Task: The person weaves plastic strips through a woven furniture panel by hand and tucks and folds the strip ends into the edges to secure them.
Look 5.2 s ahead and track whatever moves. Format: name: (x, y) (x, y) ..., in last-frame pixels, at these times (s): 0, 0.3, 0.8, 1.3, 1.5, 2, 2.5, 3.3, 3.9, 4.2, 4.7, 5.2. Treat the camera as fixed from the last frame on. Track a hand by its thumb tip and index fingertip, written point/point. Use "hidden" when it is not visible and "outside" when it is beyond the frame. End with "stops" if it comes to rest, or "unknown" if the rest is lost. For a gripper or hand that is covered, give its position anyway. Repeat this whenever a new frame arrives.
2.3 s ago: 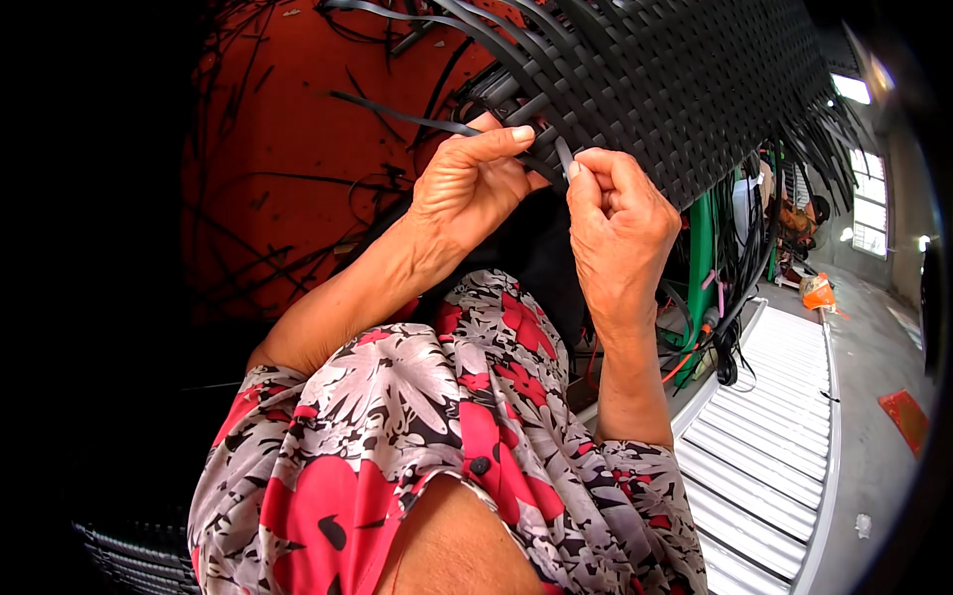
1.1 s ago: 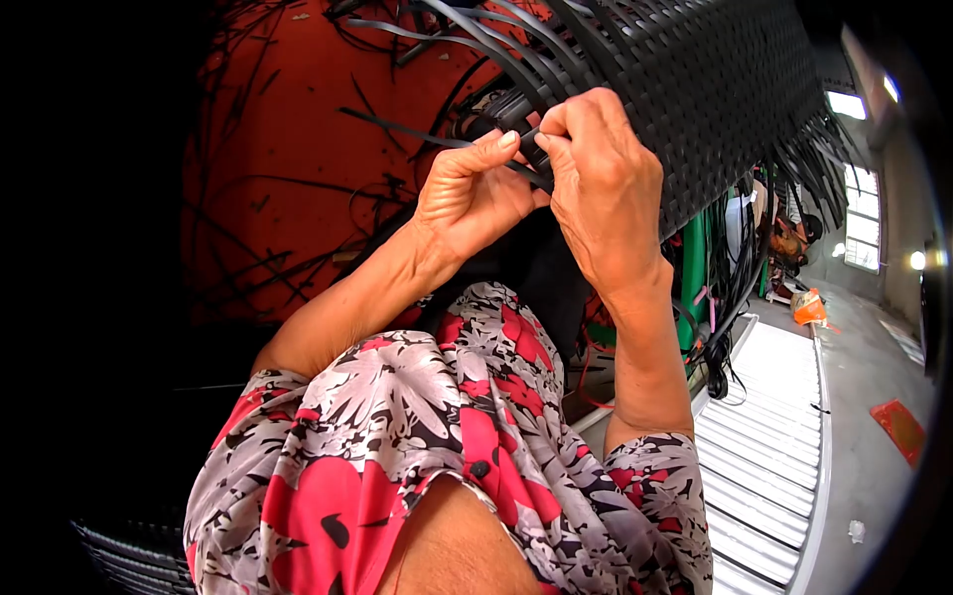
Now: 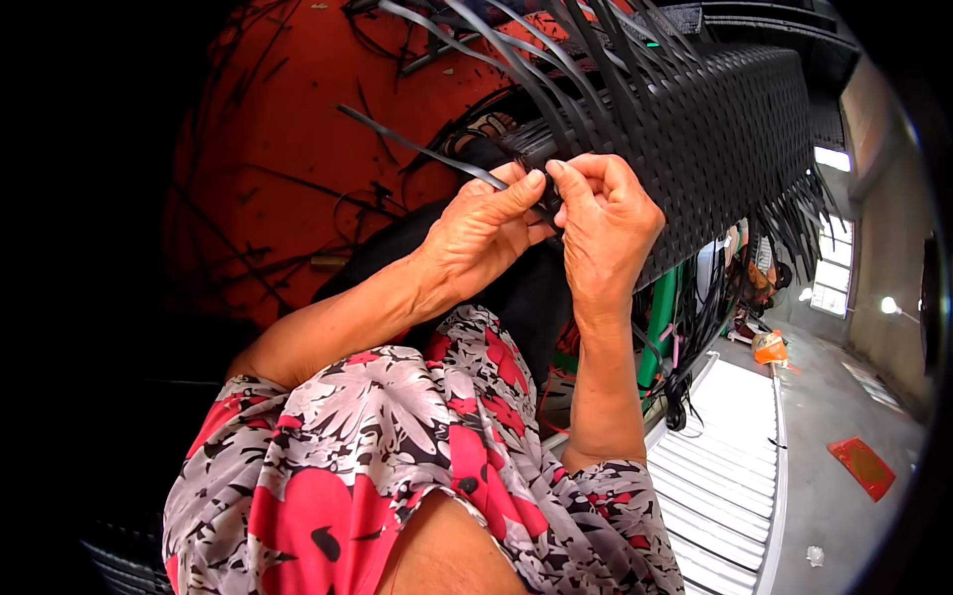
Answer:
black woven furniture panel: (700, 141) (697, 138) (699, 149) (669, 198) (669, 213) (680, 204) (714, 235) (681, 176) (688, 194) (686, 197) (664, 212) (669, 217)
black plastic weaving strip: (549, 178) (555, 164) (499, 125) (394, 22) outside hidden hidden hidden hidden hidden hidden hidden
black plastic weaving strip: (432, 153) (432, 153) (432, 153) (432, 153) (432, 153) (432, 153) (463, 167) (508, 190) (494, 192) (508, 177) (582, 350) (568, 354)
left hand: (538, 167)/(546, 173) (536, 170)/(548, 177) (532, 141)/(513, 114) outside outside (502, 168)/(494, 216) (644, 276)/(634, 305) (530, 160)/(510, 150) (585, 145)/(587, 140) (587, 122)/(593, 118) (518, 211)/(507, 201) (559, 243)/(547, 228)
right hand: (554, 164)/(564, 173) (557, 172)/(557, 156) (618, 212)/(633, 184) (673, 278)/(666, 260) (666, 278)/(664, 263) (646, 276)/(652, 273) (727, 296)/(698, 261) (589, 246)/(602, 238) (597, 248)/(605, 245) (600, 229)/(610, 223) (661, 289)/(638, 280) (646, 296)/(640, 270)

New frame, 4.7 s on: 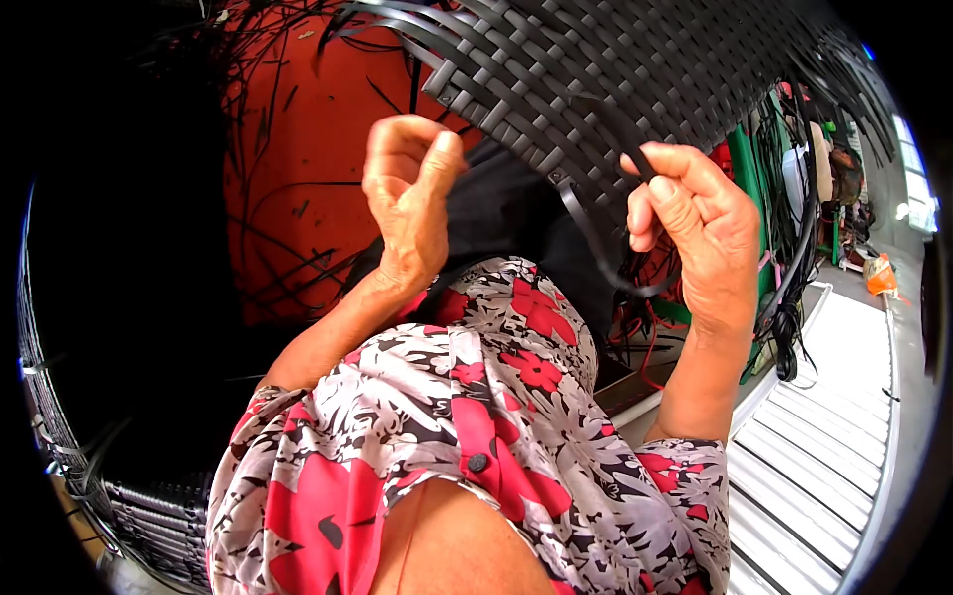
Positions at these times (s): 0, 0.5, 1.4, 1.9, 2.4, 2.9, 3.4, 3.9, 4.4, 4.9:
black woven furniture panel: (618, 67) (620, 68) (620, 64) (605, 55) (618, 61) (618, 51) (609, 39) (609, 22) outside outside
black plastic weaving strip: (625, 286) (610, 292) (520, 269) (476, 273) (515, 286) (562, 172) (577, 267) (519, 132) (550, 206) (520, 133)
left hand: (453, 137)/(443, 132) (516, 155)/(500, 144) (519, 151)/(490, 152) (544, 149)/(491, 168) (514, 160)/(528, 124) (482, 131)/(521, 100) (441, 111)/(533, 79) (411, 97)/(525, 81) (445, 110)/(470, 99) (452, 104)/(496, 72)
right hand: (657, 173)/(629, 171) (650, 190)/(633, 159) (559, 214)/(562, 187) (525, 212)/(540, 197) (553, 198)/(567, 188) (559, 188)/(568, 188) (551, 167)/(573, 170) (534, 161)/(512, 136) (504, 98)/(500, 88) (505, 145)/(524, 136)

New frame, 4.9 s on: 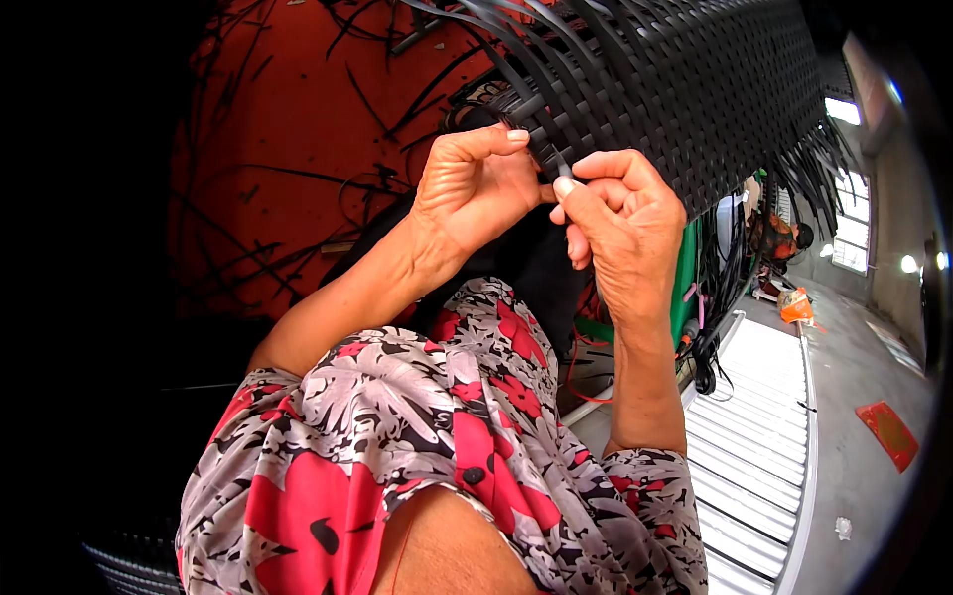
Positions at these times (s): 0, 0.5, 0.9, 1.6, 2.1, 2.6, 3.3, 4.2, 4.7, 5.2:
black woven furniture panel: (692, 92) (694, 93) (690, 88) (697, 81) (708, 88) (707, 133) (696, 168) (655, 179) (674, 127) (755, 153)
black plastic weaving strip: (566, 170) (556, 155) (552, 166) (570, 214) (545, 151) (619, 271) outside hidden hidden hidden
left hand: (519, 125)/(557, 105) (512, 126)/(554, 116) (498, 111)/(554, 99) (476, 92)/(541, 98) (528, 115)/(485, 135) (560, 142)/(506, 175) unknown
right hand: (563, 181)/(576, 175) (557, 161)/(569, 163) (559, 162)/(568, 167) (542, 136)/(562, 145) (553, 169)/(565, 152) (657, 185)/(661, 175) (660, 203)/(661, 198) (685, 224)/(709, 207) (656, 231)/(687, 201) (757, 222)/(747, 179)

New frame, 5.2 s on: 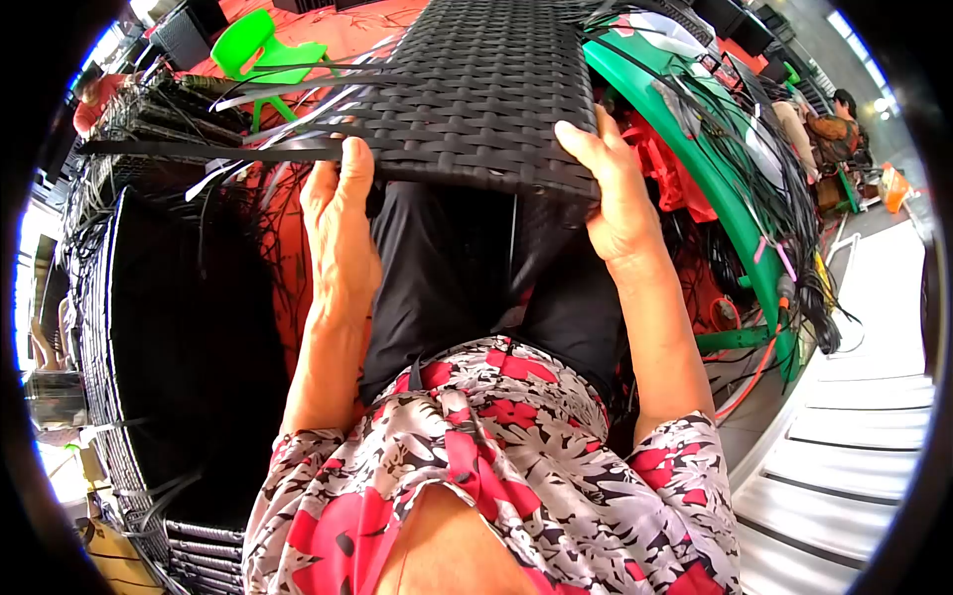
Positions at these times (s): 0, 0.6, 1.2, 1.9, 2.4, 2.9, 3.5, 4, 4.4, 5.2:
black woven furniture panel: (484, 89) (399, 114) (442, 101) (457, 122) (407, 87) (382, 83) (400, 66) (468, 103) (562, 103) (563, 115)
left hand: (357, 139)/(371, 133) (388, 218)/(361, 191) (425, 226)/(416, 192) (378, 193)/(362, 167) (328, 196)/(319, 163) (305, 202)/(298, 187) (397, 229)/(346, 161) (432, 232)/(441, 140) (498, 115)/(527, 126) (503, 130)/(536, 156)
right hand: (564, 126)/(556, 100) (454, 234)/(449, 186) (471, 224)/(458, 192) (522, 231)/(531, 193) (420, 224)/(397, 168) (396, 211)/(378, 179) (382, 203)/(351, 158) (468, 245)/(516, 119) (661, 133)/(693, 117) (642, 138)/(649, 125)

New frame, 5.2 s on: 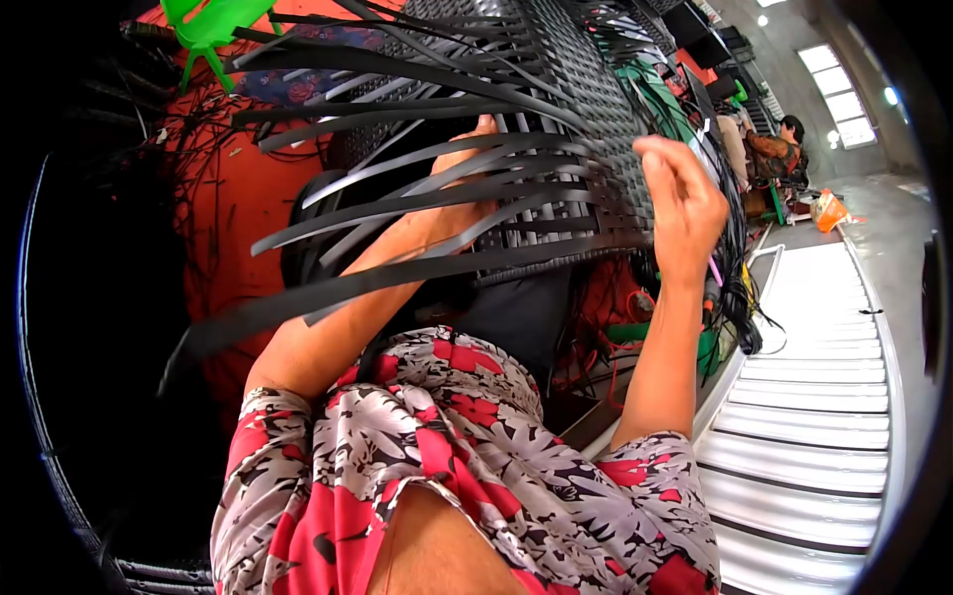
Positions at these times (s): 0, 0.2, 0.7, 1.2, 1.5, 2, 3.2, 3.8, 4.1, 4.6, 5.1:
black woven furniture panel: (558, 119) (565, 124) (537, 144) (518, 150) (525, 149) (538, 144) (499, 139) (482, 141) (452, 155) (475, 145) (475, 140)
black plastic weaving strip: (372, 278) (404, 268) (748, 192) (637, 244) (642, 252) (623, 212) (560, 218) (590, 221) (586, 175) (569, 172) (475, 238)
left hand: (495, 122)/(520, 153) (497, 127)/(522, 149) (495, 208)/(487, 192) (521, 249)/(509, 213) (544, 224)/(527, 211) (543, 194)/(532, 217) (534, 207)/(504, 229) (521, 205)/(488, 225) (473, 246)/(469, 249) (476, 225)/(499, 211) (470, 185)/(482, 205)
right hand: (636, 159)/(642, 146) (561, 247)/(577, 225) (633, 191)/(618, 163) (756, 209)/(742, 92) (858, 232)/(840, 128) (681, 210)/(673, 190) (596, 216)/(621, 227) (539, 278)/(512, 257) (543, 230)/(507, 210) (519, 247)/(507, 216) (519, 230)/(504, 212)

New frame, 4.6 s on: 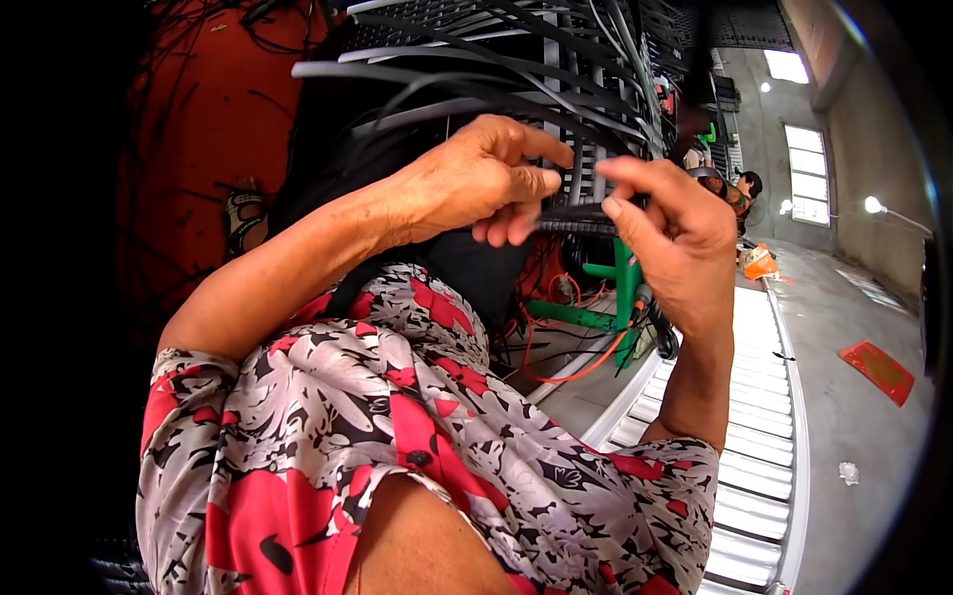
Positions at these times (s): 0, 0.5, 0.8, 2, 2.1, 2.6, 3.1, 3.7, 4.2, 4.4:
black woven furniture panel: (588, 97) (593, 92) (593, 93) (597, 84) (598, 83) (600, 87) (605, 112) (616, 111) (579, 99) (573, 100)
black plastic weaving strip: (703, 176) (568, 187) (640, 212) (620, 173) (621, 172) (587, 182) (408, 193) (353, 146) (384, 169) (384, 169)
left hand: (567, 175)/(567, 168) (568, 132)/(568, 156) (566, 147)/(574, 162) (560, 141)/(595, 155) (565, 147)/(600, 161) (589, 164)/(563, 189) (343, 195)/(339, 188) (490, 146)/(466, 135) (462, 156)/(483, 111) (465, 211)/(506, 135)
right hand: (607, 215)/(607, 180) (616, 199)/(618, 177) (644, 204)/(629, 182) (635, 191)/(636, 181) (636, 192)/(638, 186) (600, 203)/(609, 164) (585, 237)/(591, 229) (598, 239)/(646, 221) (591, 225)/(613, 178) (590, 225)/(610, 195)

